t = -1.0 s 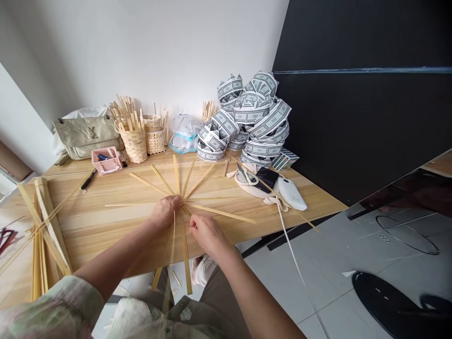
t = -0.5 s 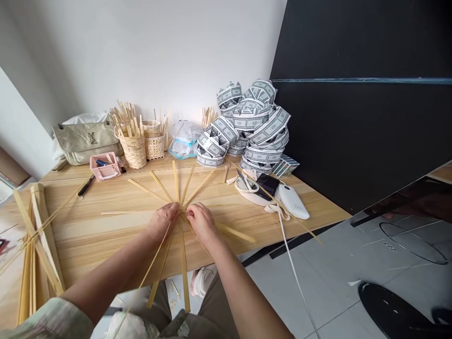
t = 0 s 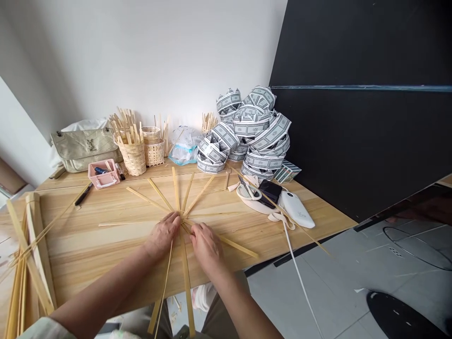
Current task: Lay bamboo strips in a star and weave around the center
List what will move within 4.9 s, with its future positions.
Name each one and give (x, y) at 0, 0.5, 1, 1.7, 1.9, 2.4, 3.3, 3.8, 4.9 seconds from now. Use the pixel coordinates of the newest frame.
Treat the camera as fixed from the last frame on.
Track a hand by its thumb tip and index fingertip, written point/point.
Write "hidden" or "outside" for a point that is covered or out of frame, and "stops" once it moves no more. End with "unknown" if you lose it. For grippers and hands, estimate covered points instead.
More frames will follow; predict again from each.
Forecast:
long thin bamboo weaving strip: (166, 281) (155, 281) (74, 273) (90, 214) (93, 202) (124, 270) (115, 278) (105, 283) (116, 278)
left hand: (179, 226)/(182, 228) (178, 224)/(181, 228) (176, 224)/(178, 225) (169, 214)/(172, 214) (168, 213)/(172, 215) (171, 215)/(174, 220) (177, 224)/(179, 225) (177, 228)/(184, 224) (176, 228)/(185, 224)
right hand: (194, 237)/(190, 237) (192, 229)/(189, 225) (180, 225)/(173, 213) (179, 224)/(173, 213) (179, 224)/(175, 213) (179, 226)/(176, 221) (182, 229)/(178, 225) (185, 235)/(178, 237) (157, 303)/(164, 304)

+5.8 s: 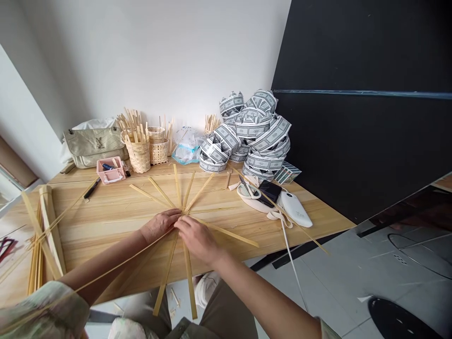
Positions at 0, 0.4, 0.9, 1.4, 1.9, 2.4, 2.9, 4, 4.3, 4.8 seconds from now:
long thin bamboo weaving strip: (109, 271) (109, 279) (173, 233) (197, 293) (191, 231) (152, 263) (129, 238) (174, 265) (153, 264) (176, 269)
left hand: (180, 225)/(186, 222) (179, 223)/(183, 217) (182, 231)/(184, 218) (179, 230)/(183, 215) (181, 232)/(182, 219) (182, 225)/(180, 225) (179, 238)/(181, 226) (176, 222)/(181, 221) (178, 222)/(177, 226) (176, 221)/(183, 214)
right hand: (180, 232)/(175, 234) (179, 225)/(177, 227) (184, 231)/(183, 235) (192, 278)/(190, 270) (182, 256)/(183, 258) (184, 231)/(185, 236) (182, 228)/(184, 224) (192, 219)/(190, 219) (190, 221)/(189, 219) (188, 220)/(189, 217)

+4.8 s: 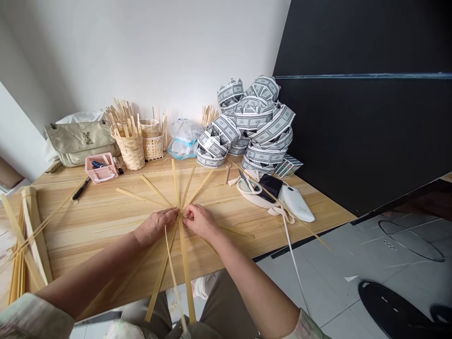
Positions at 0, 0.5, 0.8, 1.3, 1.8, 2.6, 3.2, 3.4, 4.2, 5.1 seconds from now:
long thin bamboo weaving strip: (174, 273) (187, 275) (194, 273) (197, 239) (206, 242) (193, 232) (197, 270) (197, 259) (167, 276) (179, 264)
right hand: (185, 221)/(186, 217) (184, 231)/(188, 238) (182, 230)/(187, 230) (190, 228)/(189, 232) (185, 224)/(182, 215) (184, 225)/(183, 214) (181, 280)/(180, 266) (177, 311)/(174, 284) (185, 277)/(174, 267) (184, 285)/(175, 280)

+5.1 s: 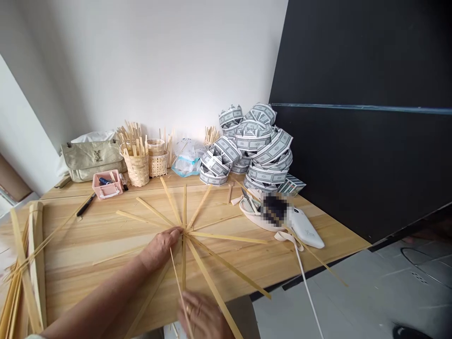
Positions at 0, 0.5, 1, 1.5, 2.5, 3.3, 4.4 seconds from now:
long thin bamboo weaving strip: (180, 290) (179, 291) (180, 286) (190, 294) (142, 282) (185, 190) (167, 237)
left hand: (176, 239)/(185, 236) (177, 238)/(184, 232) (176, 237)/(184, 232) (177, 238)/(184, 238) (172, 237)/(181, 232) (168, 242)/(175, 240) (167, 251)/(181, 244)
right hand: (185, 317)/(175, 309) (190, 314)/(180, 305) (198, 311)/(184, 298) unknown

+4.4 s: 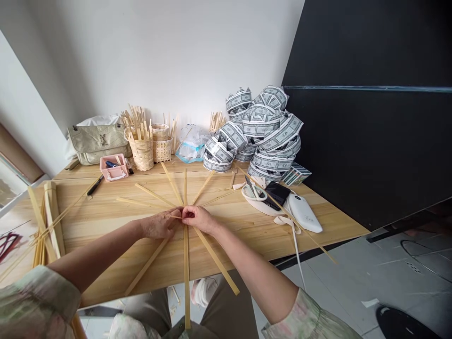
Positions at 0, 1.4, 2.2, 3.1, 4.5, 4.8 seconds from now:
long thin bamboo weaving strip: (172, 217) (200, 188) (174, 166) (171, 168) (173, 167) (176, 169)
left hand: (171, 229)/(184, 223) (168, 223)/(187, 212) (174, 219)/(183, 209) (130, 295)/(153, 283) (169, 229)/(175, 228) (178, 221)/(184, 223)

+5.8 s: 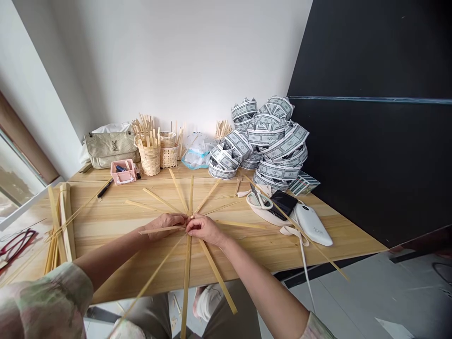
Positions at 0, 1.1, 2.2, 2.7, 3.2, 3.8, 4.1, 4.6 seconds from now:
long thin bamboo weaving strip: (150, 280) (145, 238) (125, 280) (138, 269) (138, 271) (144, 272) (151, 273) hidden
left hand: (186, 229)/(188, 230) (183, 225)/(180, 230) (186, 223)/(187, 226) stops
right hand: (189, 233)/(187, 233) (190, 227)/(190, 224) (199, 225)/(190, 223) (195, 226)/(191, 216) (196, 224)/(193, 216) (197, 220)/(193, 216) (189, 223)/(187, 219) (192, 220)/(186, 223)

